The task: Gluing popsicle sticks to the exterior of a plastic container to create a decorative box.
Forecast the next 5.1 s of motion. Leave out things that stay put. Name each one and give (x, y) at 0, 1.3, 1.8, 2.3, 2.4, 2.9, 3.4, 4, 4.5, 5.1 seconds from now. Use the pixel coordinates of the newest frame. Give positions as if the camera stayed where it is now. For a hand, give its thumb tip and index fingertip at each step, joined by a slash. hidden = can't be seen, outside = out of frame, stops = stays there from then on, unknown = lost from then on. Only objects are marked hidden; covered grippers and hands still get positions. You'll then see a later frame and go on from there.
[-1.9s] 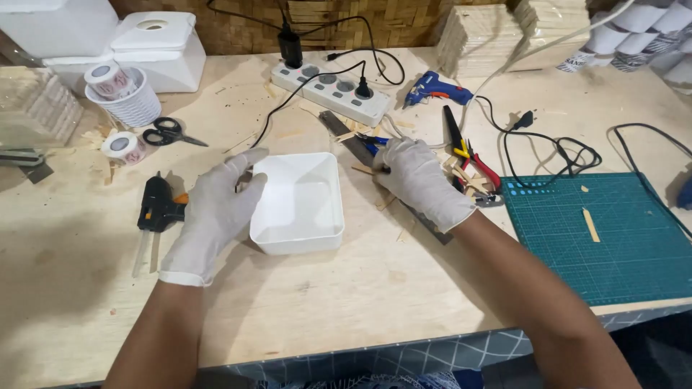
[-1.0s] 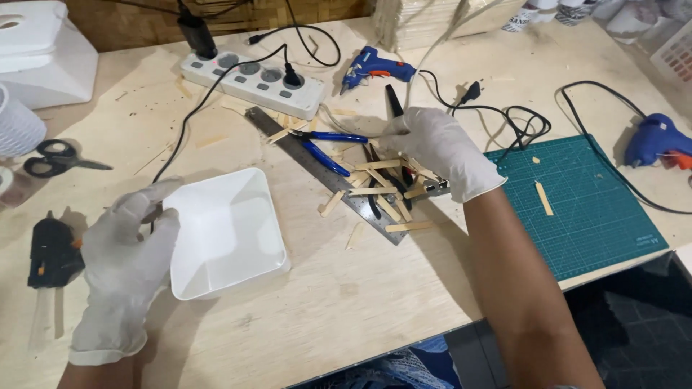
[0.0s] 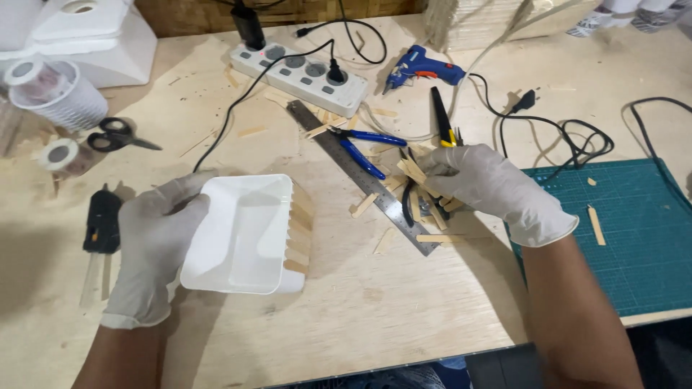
white plastic container with sticks glued on: (247, 234) (243, 266) (231, 272) (217, 277) (216, 278) (220, 278) (219, 277) (245, 254) (254, 240) (250, 234)
wide wooden popsicle stick: (415, 175) (393, 180) (399, 187) (399, 187) (399, 187) (395, 172) stops
left hand: (202, 203)/(217, 180) (219, 203)/(220, 184) (199, 206)/(204, 187) (190, 222)/(198, 202) (190, 221)/(194, 200) (198, 226)/(183, 262) (189, 223)/(202, 225) (200, 227)/(218, 204) (205, 216)/(223, 191) (216, 208)/(212, 186)
right hand: (430, 182)/(419, 172) (403, 185)/(395, 182) (466, 166)/(461, 169) (462, 181)/(451, 183) (459, 182)/(450, 167) (419, 179)/(423, 179) (428, 171)/(427, 164) (462, 213)/(469, 219) (461, 213)/(473, 217) (443, 226)/(460, 216)

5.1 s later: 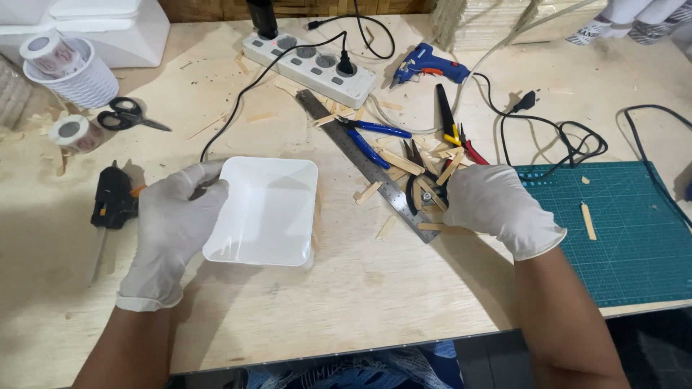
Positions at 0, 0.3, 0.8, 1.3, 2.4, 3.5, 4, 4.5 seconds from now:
white plastic container with sticks glued on: (263, 212) (262, 208) (263, 210) (263, 210) (273, 205) (313, 241) (310, 244) (299, 226)
short wooden popsicle stick: hidden hidden hidden (376, 270) (362, 269) (319, 289) (315, 290) (329, 286)
left hand: (229, 186)/(225, 165) (228, 185)/(222, 166) (221, 174)/(215, 147) (286, 303)/(296, 275) (314, 261)/(311, 255) (306, 294)/(300, 278) (298, 297)/(303, 279) (292, 273)/(306, 254)
right hand: (444, 218)/(460, 210) (452, 212)/(463, 202) (454, 203)/(461, 199) (399, 294)/(398, 289) (368, 286)/(362, 257) (374, 275)/(367, 267) (340, 297)/(347, 296) (347, 302)/(359, 318)

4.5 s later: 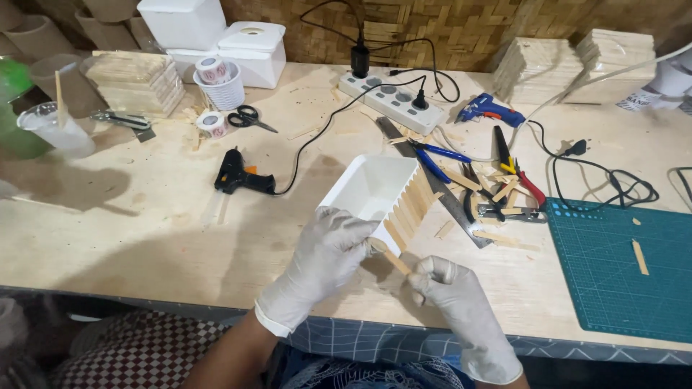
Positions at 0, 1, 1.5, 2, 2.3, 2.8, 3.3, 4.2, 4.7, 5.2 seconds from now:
white plastic container with sticks glued on: (378, 203) (364, 178) stops
short wooden popsicle stick: (394, 259) (324, 251) (285, 243) (288, 245) (279, 246) (309, 257) (346, 253) (414, 246) (436, 223) (433, 233)
blue-handled cutting pliers: (435, 158) (435, 158) (435, 158) (435, 158) (435, 158) (435, 158) (429, 154) (481, 158) (507, 248) (461, 256)
left hand: (368, 238)/(382, 224) (337, 255)/(340, 267) (296, 255)/(310, 257) (290, 262)/(304, 257) (284, 262)/(296, 261) (310, 272)/(319, 273) (373, 228)/(376, 229) (411, 261)/(417, 267) (432, 228)/(442, 240) (429, 237)/(438, 248)
right hand: (408, 275)/(417, 291) (373, 283)/(399, 213) (359, 272)/(402, 204) (409, 294)/(426, 251) (464, 250)/(468, 243) (538, 167)/(526, 174) (439, 170)/(440, 143) (487, 164)/(475, 153) (521, 240)/(478, 228) (451, 256)/(447, 240)

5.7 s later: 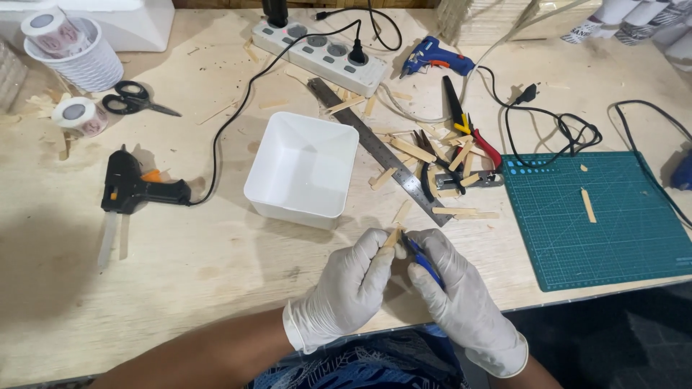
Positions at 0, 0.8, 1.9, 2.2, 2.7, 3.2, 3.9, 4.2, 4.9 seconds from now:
short wooden popsicle stick: (391, 240) (389, 238) (396, 249) (395, 246) (394, 251) (397, 258) (400, 238) stops
left hand: (388, 250)/(399, 256) (386, 247)/(398, 253) (391, 260)/(402, 259) (389, 256)/(403, 253) (390, 263)/(400, 255) (392, 269)/(393, 273) (389, 240)/(405, 259) (395, 247)/(403, 262) (396, 250)/(405, 262)
right hand: (411, 267)/(403, 238) (413, 270)/(412, 238) (414, 268)/(421, 256) (414, 274)/(414, 245) (412, 271)/(413, 255) (412, 264)/(416, 258) (426, 261)/(418, 250) (420, 274)/(421, 240) (419, 268)/(410, 248)

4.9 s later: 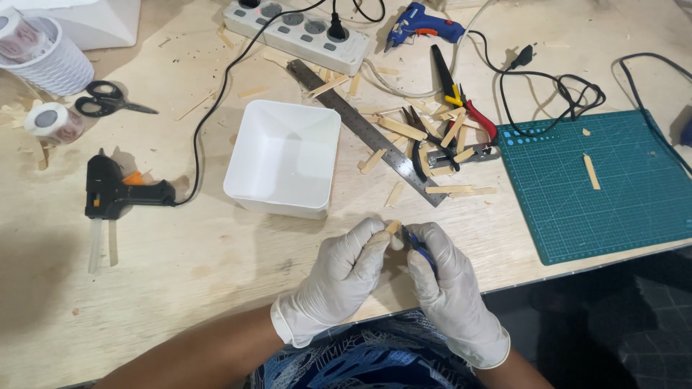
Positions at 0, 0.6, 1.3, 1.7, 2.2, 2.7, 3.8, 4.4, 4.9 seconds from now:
short wooden popsicle stick: (390, 229) (391, 231) (391, 235) (394, 240) (390, 226) (389, 221) (381, 224) stops
blue-handled cutting pliers: (418, 246) (417, 247) (415, 249) (417, 253) (437, 239) (420, 247) (406, 240) (401, 235) (403, 234)
left hand: (386, 237)/(397, 249) (386, 240)/(397, 247) (387, 245)/(398, 238) (388, 249)/(398, 246) (380, 233)/(396, 244) (387, 224)/(398, 239) (380, 231)/(385, 239) stops
right hand: (413, 254)/(404, 233) (411, 255)/(401, 234) (408, 255)/(407, 237) (410, 253)/(412, 242) (442, 247)/(416, 251) (426, 260)/(402, 241) (407, 254)/(396, 226) (405, 251)/(392, 228) (406, 249)/(399, 216)

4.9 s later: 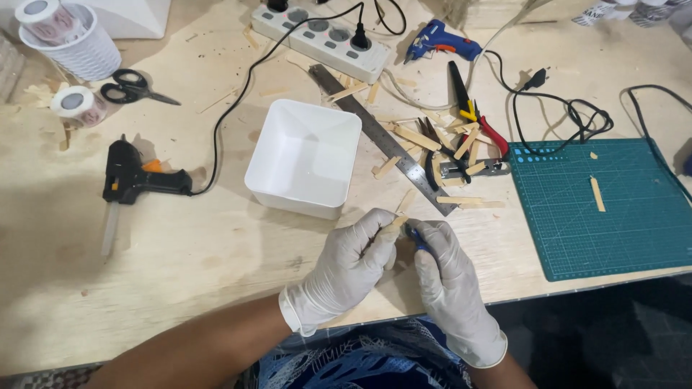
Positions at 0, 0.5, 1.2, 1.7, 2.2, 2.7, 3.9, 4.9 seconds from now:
right hand: (420, 255)/(414, 223) (425, 255)/(417, 222) (418, 254)/(412, 225) (418, 255)/(411, 230) (417, 260)/(418, 228) (416, 251)/(416, 240) (417, 256)/(405, 233) (417, 253)/(416, 244)

